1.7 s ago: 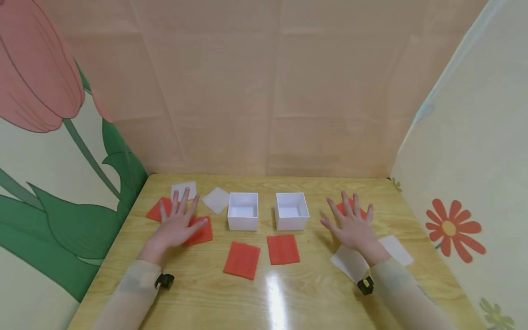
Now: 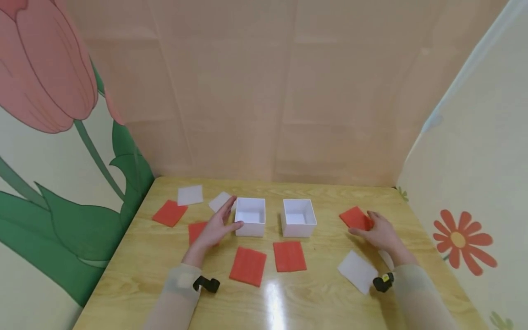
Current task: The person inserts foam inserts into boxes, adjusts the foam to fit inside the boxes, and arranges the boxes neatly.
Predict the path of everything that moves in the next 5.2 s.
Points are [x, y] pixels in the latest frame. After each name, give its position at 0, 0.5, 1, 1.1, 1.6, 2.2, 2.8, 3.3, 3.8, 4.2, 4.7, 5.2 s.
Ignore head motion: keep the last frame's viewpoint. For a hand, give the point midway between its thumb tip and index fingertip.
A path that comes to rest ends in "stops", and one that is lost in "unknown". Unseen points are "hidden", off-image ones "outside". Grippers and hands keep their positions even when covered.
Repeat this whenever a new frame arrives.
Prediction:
red foam square: [356, 219] [355, 219] [354, 219] [354, 219] [354, 219] [354, 217] [354, 218] [348, 205] [313, 192] [286, 195] [266, 203] [256, 208]
right hand: [370, 220] [369, 223] [368, 222] [368, 221] [368, 221] [368, 221] [366, 221] [358, 207] [323, 194] [295, 198] [277, 205] [266, 208]

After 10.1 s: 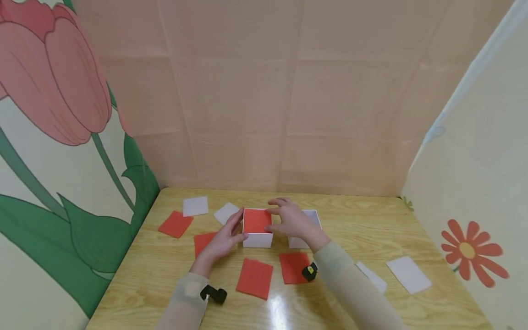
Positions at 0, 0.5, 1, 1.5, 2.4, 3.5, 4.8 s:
right hand: [275, 221] [272, 220] [262, 220] [262, 221] [272, 223] [260, 225] [270, 223]

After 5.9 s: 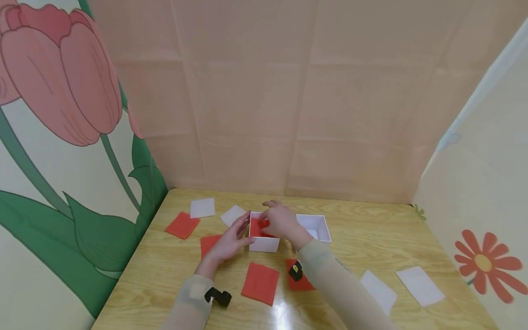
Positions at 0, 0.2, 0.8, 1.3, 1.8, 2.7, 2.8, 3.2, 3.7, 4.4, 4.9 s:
right hand: [269, 227] [270, 226] [284, 225] [292, 231] [305, 246] [320, 268] [320, 270] [320, 273] [318, 278] stops

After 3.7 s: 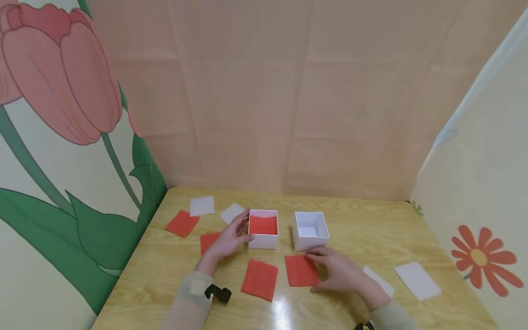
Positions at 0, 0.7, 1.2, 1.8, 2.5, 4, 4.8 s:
red foam square: [302, 270] [304, 272] [305, 273] [306, 269] [289, 238] [264, 220] [263, 222]
right hand: [317, 273] [318, 273] [320, 273] [320, 270] [306, 238] [278, 221] [277, 224]

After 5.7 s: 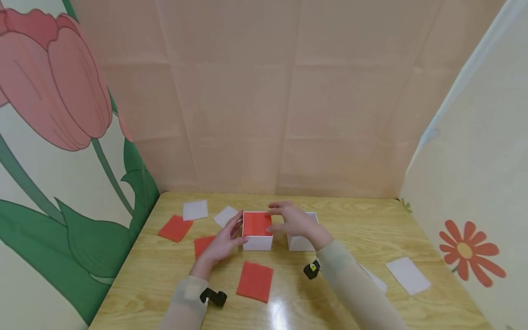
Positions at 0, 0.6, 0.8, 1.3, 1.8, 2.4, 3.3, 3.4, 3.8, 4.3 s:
right hand: [276, 223] [273, 224] [269, 222] [263, 224] [268, 224] [261, 223] stops

